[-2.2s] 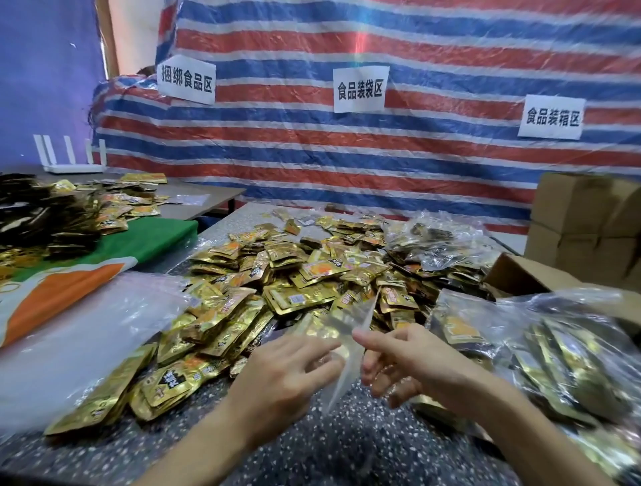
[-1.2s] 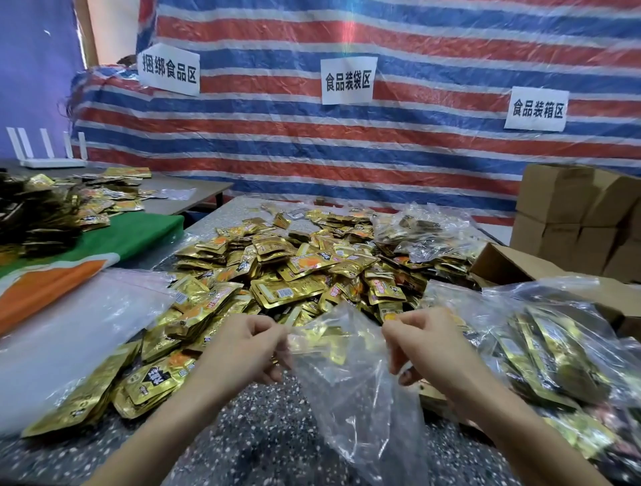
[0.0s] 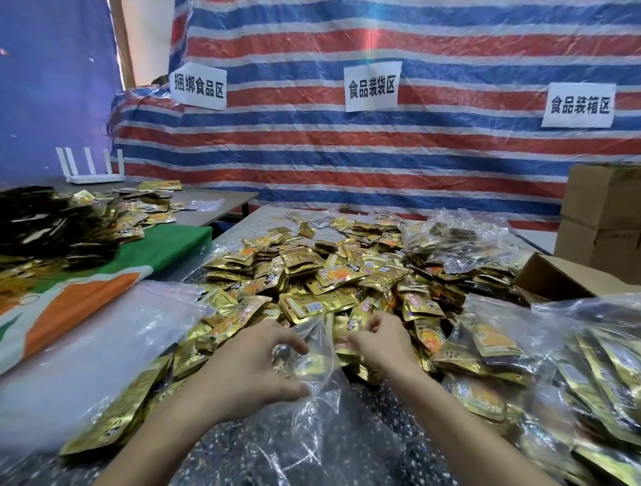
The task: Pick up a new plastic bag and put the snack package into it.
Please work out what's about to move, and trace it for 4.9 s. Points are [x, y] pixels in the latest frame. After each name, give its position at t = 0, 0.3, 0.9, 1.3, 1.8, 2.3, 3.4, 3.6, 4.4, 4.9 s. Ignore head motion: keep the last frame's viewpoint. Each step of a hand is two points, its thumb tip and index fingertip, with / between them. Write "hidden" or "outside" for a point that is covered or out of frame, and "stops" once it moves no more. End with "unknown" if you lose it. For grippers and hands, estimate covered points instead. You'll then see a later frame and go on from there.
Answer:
clear zip plastic bag: [316, 406] [326, 421] [312, 432] [309, 428] [330, 426] [346, 424] [362, 404] [367, 371] [359, 339] [367, 346]
gold snack packet bundle with black logo: hidden hidden hidden [333, 333] [342, 294] [338, 265] [347, 312] [354, 309] [339, 375] [338, 370]
small gold snack packet: [351, 336] [361, 318] hidden hidden hidden hidden hidden hidden hidden hidden
left hand: [318, 389]/[315, 350] [323, 394]/[318, 352] [313, 412]/[307, 369] [303, 405]/[297, 355] [325, 386]/[314, 351] [340, 393]/[322, 338] [302, 332]/[299, 313] [298, 318]/[310, 315] [318, 252]/[316, 268] [270, 334]/[259, 320]
right hand: [352, 334]/[364, 335] [371, 324]/[380, 303] [318, 376]/[309, 351] [326, 344]/[319, 329] [350, 290]/[349, 286] [350, 279]/[340, 276] [366, 318]/[358, 308] [373, 318]/[364, 302] [395, 320]/[388, 271] [389, 318]/[383, 278]

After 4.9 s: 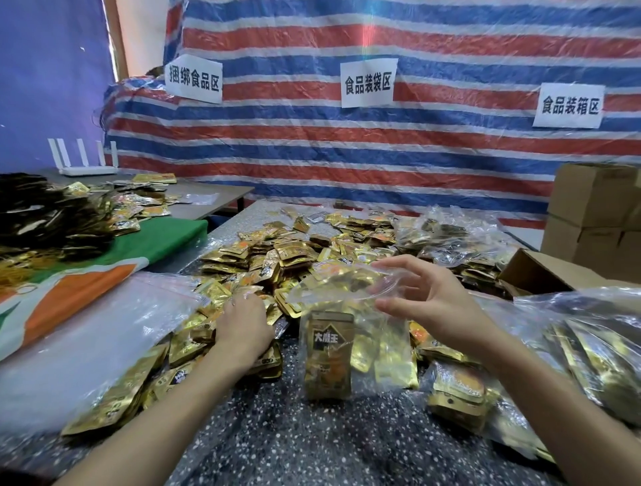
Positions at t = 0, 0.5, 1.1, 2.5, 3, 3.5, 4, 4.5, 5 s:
clear zip plastic bag: [356, 333] [366, 335] [370, 345] [373, 339] [362, 338] [359, 335] [358, 344] [354, 349] [360, 345]
gold snack packet bundle with black logo: [329, 355] [336, 359] [333, 362] [334, 368] [322, 373] [321, 369] [318, 375] [314, 375] [318, 371]
gold snack packet bundle: [245, 304] [257, 281] [341, 242] [393, 308] [387, 384] [384, 381] [382, 391] stops
left hand: [264, 324]/[253, 311] [246, 273]/[261, 265] [328, 244]/[330, 224] [336, 254]/[325, 269] [323, 240]/[315, 279] [303, 257]/[307, 261] [306, 263]/[311, 268] [316, 267]/[319, 279] [320, 260]/[320, 272]
right hand: [376, 306]/[372, 269] [380, 304]/[377, 263] [375, 301]/[373, 257] [403, 282]/[400, 242] [410, 294]/[404, 290] [385, 281]/[388, 259] [300, 261]/[309, 263] [311, 264]/[319, 269] [330, 265]/[338, 273]

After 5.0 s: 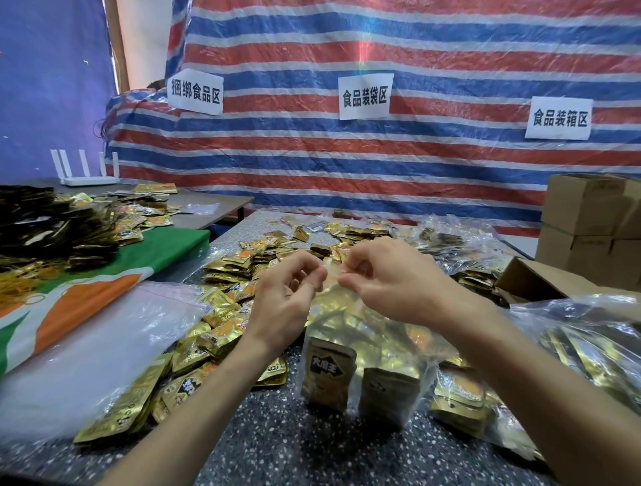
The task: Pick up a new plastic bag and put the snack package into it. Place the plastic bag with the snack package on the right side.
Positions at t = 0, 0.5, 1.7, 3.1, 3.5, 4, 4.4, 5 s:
clear zip plastic bag: [369, 349] [371, 343] [402, 332] [578, 343] [553, 335] stops
gold snack packet bundle with black logo: [329, 374] [329, 375] [335, 368] [533, 351] stops
gold snack packet bundle: [389, 396] [393, 390] [418, 381] hidden [573, 341] stops
clear zip plastic bag with red strip: hidden hidden hidden hidden hidden [111, 340] [115, 343] [165, 313]
left hand: [326, 269]/[326, 281] [318, 266]/[322, 277] [306, 264]/[312, 271] [400, 312]/[405, 314] [350, 300]/[355, 292] [148, 354]/[133, 363] [118, 356]/[117, 363] [158, 304]/[163, 298]
right hand: [335, 274]/[343, 282] [377, 286]/[384, 295] [435, 284]/[435, 295] [551, 328]/[584, 303] [403, 294]/[400, 289] [346, 340]/[341, 338] [339, 354]/[332, 352] [275, 330]/[275, 347]

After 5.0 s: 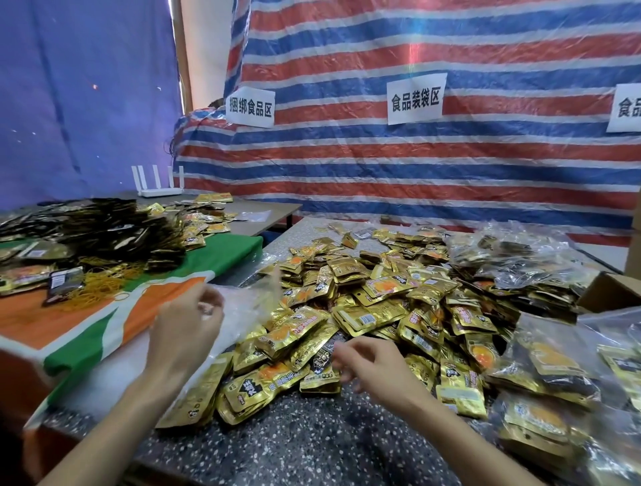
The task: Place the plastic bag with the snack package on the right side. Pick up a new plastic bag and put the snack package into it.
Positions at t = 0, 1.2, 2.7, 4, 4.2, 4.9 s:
clear zip plastic bag with red strip: [230, 316] [431, 415] [330, 372] [397, 393] [389, 389] [413, 348]
gold snack packet bundle with barcode: [371, 317] [371, 317] [365, 321] [411, 320] [405, 325] [411, 384]
left hand: [224, 307]/[229, 302] [404, 370]/[398, 381] [313, 343]/[293, 336] [371, 375]/[366, 324] [372, 352]/[363, 309] [369, 297]/[366, 302]
right hand: [333, 338]/[331, 355] [410, 356]/[421, 378] [372, 339]/[356, 309] [424, 307]/[429, 309] [411, 315]/[410, 304] [435, 280]/[437, 263]

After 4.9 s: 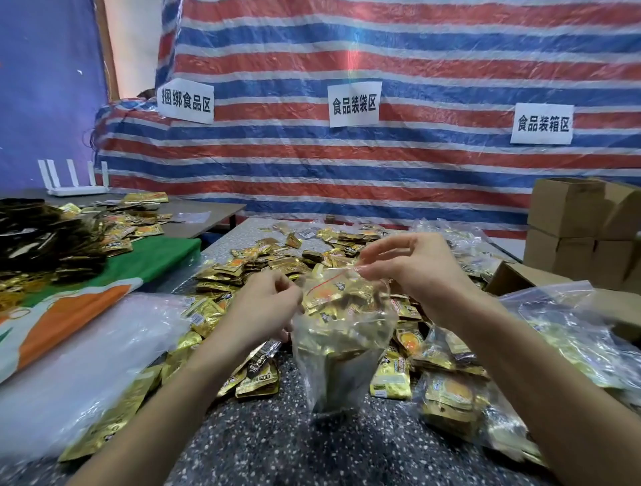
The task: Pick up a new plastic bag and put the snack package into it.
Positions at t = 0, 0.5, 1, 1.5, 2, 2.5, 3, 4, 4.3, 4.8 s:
clear zip plastic bag with red strip: [340, 341] [338, 347] [332, 357] [315, 355] [322, 368] [315, 349] [318, 355] [325, 338] [332, 338] [331, 341]
gold snack packet bundle with barcode: [339, 376] [342, 365] [325, 379] [315, 374] [317, 380] [315, 366] [319, 369] [316, 373] [322, 374] [323, 372]
gold and orange snack packet bundle: hidden hidden hidden hidden [374, 284] [385, 254] [353, 265] [337, 363] [343, 361] [344, 369]
left hand: [300, 295]/[298, 300] [294, 292]/[298, 301] [301, 304]/[290, 311] [278, 311]/[289, 308] [301, 311]/[293, 317] [310, 289]/[298, 305] [300, 297]/[294, 297] [276, 274]/[282, 281] [296, 303]/[302, 283] [303, 294]/[294, 292]
right hand: [359, 275]/[360, 259] [368, 258]/[359, 268] [343, 332]/[356, 314] [360, 295]/[360, 284] [369, 306]/[363, 300] [374, 267]/[380, 250] [356, 280]/[372, 238] [351, 272]/[352, 267] [379, 276]/[350, 288] [373, 291]/[332, 282]

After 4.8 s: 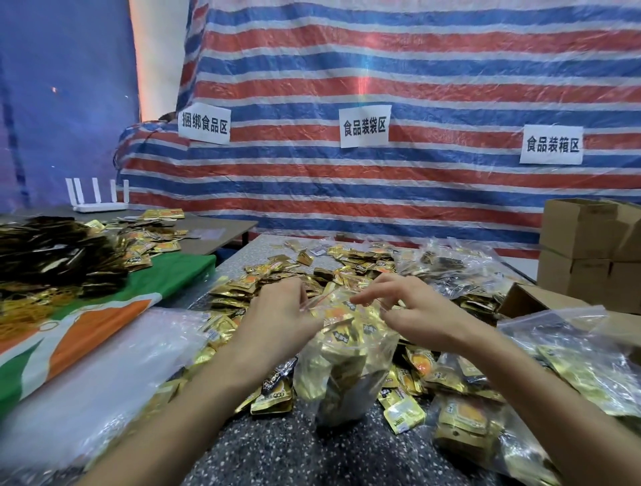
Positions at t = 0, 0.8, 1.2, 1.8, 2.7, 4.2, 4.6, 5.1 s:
clear zip plastic bag with red strip: [346, 361] [350, 389] [354, 378] [369, 365] [350, 390] [363, 376] [367, 375] [382, 374]
gold snack packet bundle with barcode: [339, 391] [340, 419] [351, 405] [366, 393] [342, 408] [352, 398] [356, 396] [377, 397]
gold and orange snack packet bundle: [359, 389] [362, 434] [376, 414] [395, 401] [369, 410] [375, 412] [378, 412] [400, 411]
left hand: [319, 314]/[310, 311] [305, 308]/[332, 322] [302, 317]/[323, 325] [303, 303]/[300, 291] [330, 311]/[327, 324] [305, 307]/[314, 315] [308, 308]/[314, 315] [318, 302]/[326, 311]
right hand: [386, 312]/[347, 303] [391, 356]/[401, 347] [405, 323]/[393, 318] [432, 310]/[418, 296] [324, 310]/[322, 314] [419, 328]/[417, 333] [429, 328]/[434, 332] [449, 320]/[454, 326]

